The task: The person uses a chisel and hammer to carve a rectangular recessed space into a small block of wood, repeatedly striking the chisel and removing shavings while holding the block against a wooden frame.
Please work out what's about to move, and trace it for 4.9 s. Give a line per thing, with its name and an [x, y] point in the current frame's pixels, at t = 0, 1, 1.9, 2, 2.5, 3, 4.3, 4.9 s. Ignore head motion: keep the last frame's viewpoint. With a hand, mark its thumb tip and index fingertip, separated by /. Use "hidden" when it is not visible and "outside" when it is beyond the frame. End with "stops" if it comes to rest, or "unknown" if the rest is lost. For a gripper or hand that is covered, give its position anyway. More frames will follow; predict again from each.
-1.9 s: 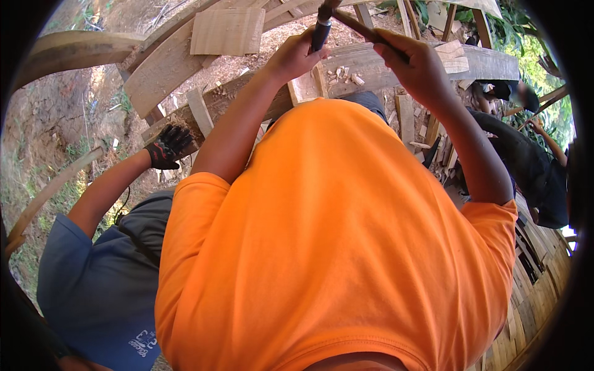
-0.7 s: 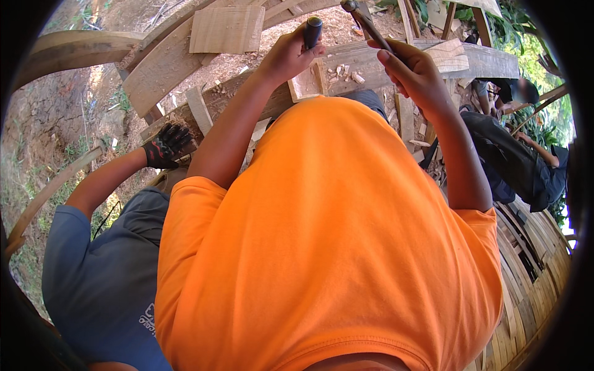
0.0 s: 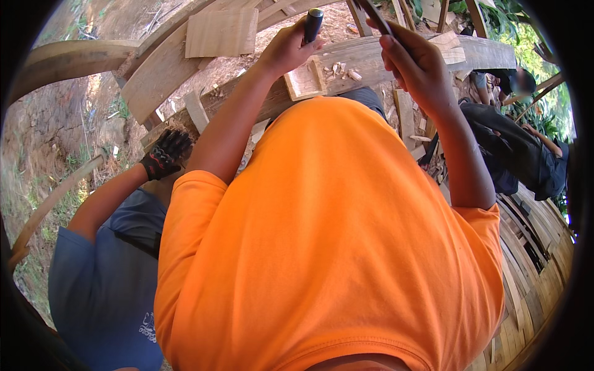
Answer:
blue-handled chisel: [309, 35] [314, 34] [308, 29] [299, 26] [305, 32] [311, 33] [314, 33] [319, 31]
hammer with brown handle: [382, 26] [353, 17] [378, 3] [381, 6] [386, 25] [393, 31] [397, 12] [380, 11]
left hand: [321, 43]/[315, 36] [325, 40]/[319, 35] [319, 35]/[314, 30] [311, 28]/[305, 24] [318, 38]/[311, 32] [325, 39]/[320, 33] [324, 38]/[319, 32] [331, 38]/[327, 33]
right hand: [378, 42]/[367, 29] [374, 16]/[358, 11] [373, 7]/[356, 7] [380, 6]/[361, 8] [395, 38]/[375, 41] [401, 42]/[378, 42] [385, 12]/[366, 11] [378, 17]/[364, 19]

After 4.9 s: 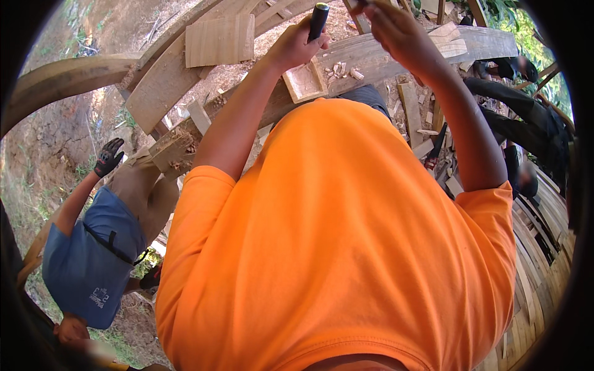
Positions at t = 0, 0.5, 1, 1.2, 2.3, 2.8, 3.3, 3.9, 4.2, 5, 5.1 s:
blue-handled chisel: [315, 33] [317, 31] [318, 33] [320, 31] [320, 41] [264, 41] [287, 53] [294, 45] stops
hammer with brown handle: [371, 9] [391, 18] [397, 16] [402, 21] [388, 31] [330, 94] stops
left hand: [327, 40]/[323, 34] [329, 38]/[325, 32] [331, 38]/[327, 33] [333, 38]/[329, 34] [334, 45]/[330, 40] [281, 36]/[279, 31] [304, 48]/[304, 52] [313, 44]/[308, 47] [315, 45]/[310, 48] stops
right hand: [370, 15]/[356, 18] [377, 11]/[360, 13] [388, 7]/[369, 12] [389, 24]/[371, 26] [386, 40]/[369, 52] [334, 96]/[336, 101] [333, 95]/[332, 100] stops

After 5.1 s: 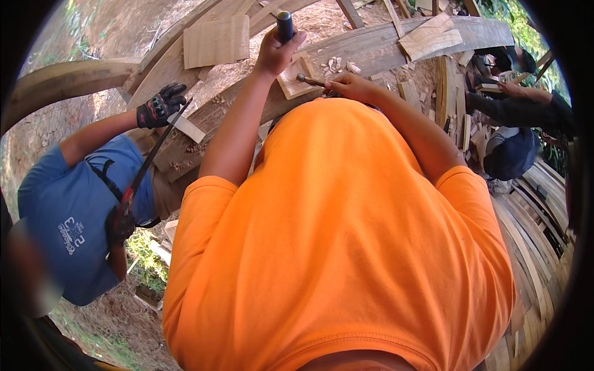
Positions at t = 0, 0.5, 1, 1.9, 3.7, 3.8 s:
hammer with brown handle: [322, 83] [323, 84] [324, 85] [330, 11] [296, 9] [298, 7]
left hand: [304, 36]/[298, 42] [308, 38]/[303, 43] [311, 42]/[304, 47] [305, 39]/[299, 47] [292, 31]/[287, 37] [293, 30]/[287, 37]
right hand: [325, 85]/[325, 94] [326, 86]/[325, 94] [326, 87]/[326, 96] [331, 18]/[324, 29] [305, 11]/[306, 18] [303, 15]/[305, 21]

